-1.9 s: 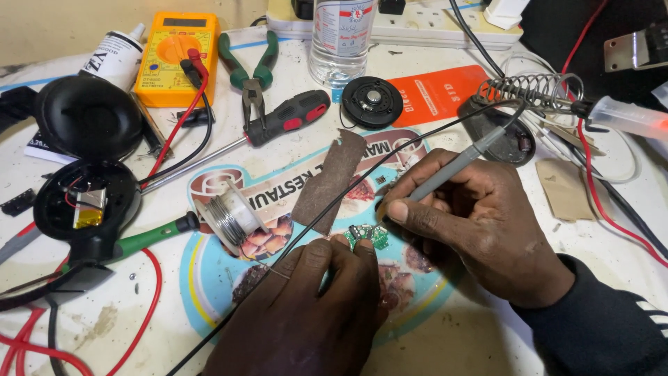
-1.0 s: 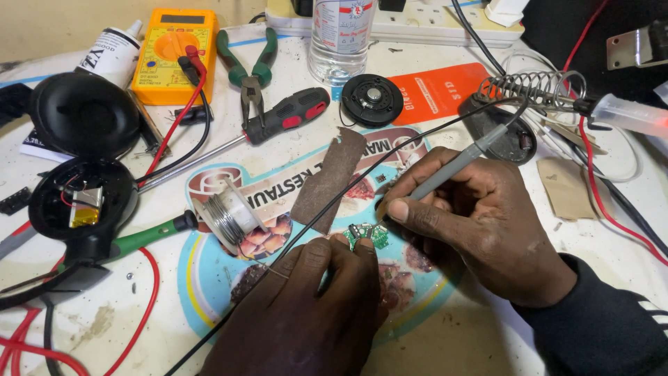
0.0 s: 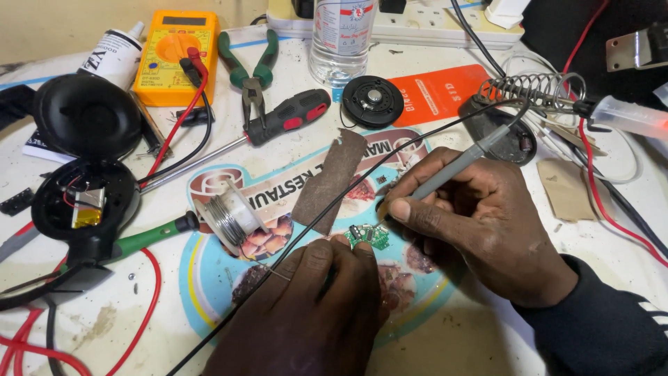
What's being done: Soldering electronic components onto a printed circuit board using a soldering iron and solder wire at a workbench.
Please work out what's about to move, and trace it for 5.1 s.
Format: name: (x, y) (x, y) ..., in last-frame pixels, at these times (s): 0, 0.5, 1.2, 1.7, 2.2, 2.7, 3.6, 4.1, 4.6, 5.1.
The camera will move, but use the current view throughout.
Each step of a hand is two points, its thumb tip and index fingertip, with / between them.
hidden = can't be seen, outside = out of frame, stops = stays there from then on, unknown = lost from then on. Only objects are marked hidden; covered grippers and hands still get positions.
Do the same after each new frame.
small green circuit board: (368, 236) (368, 237) (368, 236) (368, 239) (368, 239) (368, 239) (368, 239) (368, 239) (371, 247) (364, 252)
slim grey corded soldering pen: (451, 170) (452, 167) (466, 144) (428, 117) (374, 168) (427, 267) stops
left hand: (379, 277)/(356, 251) (371, 282)/(360, 256) (383, 283)/(360, 254) (380, 283)/(352, 298) (384, 300)/(347, 308) (385, 320)/(353, 322) (378, 332)/(345, 342) (339, 288)/(318, 306) (336, 283)/(318, 296) (307, 267)/(317, 267)
right hand: (393, 207)/(394, 207) (394, 205)/(399, 204) (421, 169)/(413, 156) (438, 151)/(434, 95) (411, 168)/(406, 150) (594, 199)/(586, 189) outside outside outside unknown

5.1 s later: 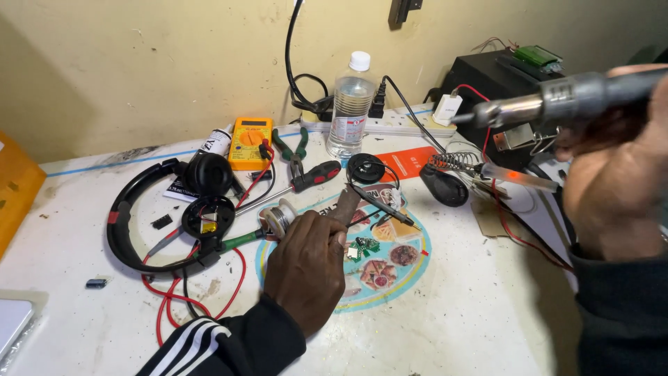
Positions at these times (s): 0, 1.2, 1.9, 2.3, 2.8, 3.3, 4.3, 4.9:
black hot air gun: (605, 91) (432, 176) (425, 181) stops
left hand: (336, 238)/(340, 239) (353, 249)/(358, 222) (356, 257)/(360, 224) stops
right hand: outside/(616, 82) (438, 145)/(438, 168) (430, 149)/(428, 170) (429, 150)/(428, 169) (427, 152)/(428, 171) stops

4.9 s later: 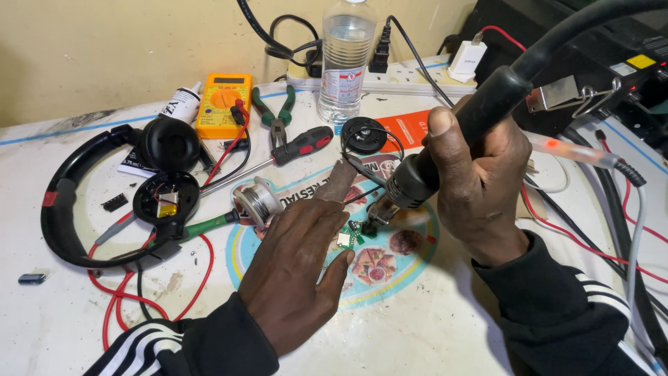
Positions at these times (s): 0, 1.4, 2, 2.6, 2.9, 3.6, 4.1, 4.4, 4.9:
left hand: (348, 254)/(347, 214) (347, 255)/(348, 215) (352, 252)/(350, 211) (351, 253)/(350, 215) (350, 254)/(350, 215) (350, 253)/(349, 213) (350, 253)/(349, 212) (352, 256)/(346, 210) (342, 256)/(343, 199)

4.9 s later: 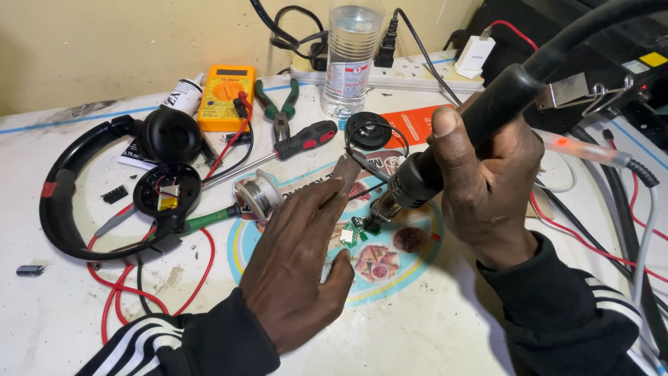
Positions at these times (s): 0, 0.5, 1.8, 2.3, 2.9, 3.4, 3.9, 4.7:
left hand: (346, 253)/(347, 195) (306, 249)/(318, 249) (306, 240)/(313, 255) (310, 238)/(315, 253) stops
right hand: (446, 116)/(450, 145) (452, 111)/(457, 138) (455, 109)/(460, 138) (455, 109)/(460, 138) (452, 110)/(461, 141) (455, 109)/(461, 136) (451, 109)/(464, 143) (454, 109)/(461, 138)

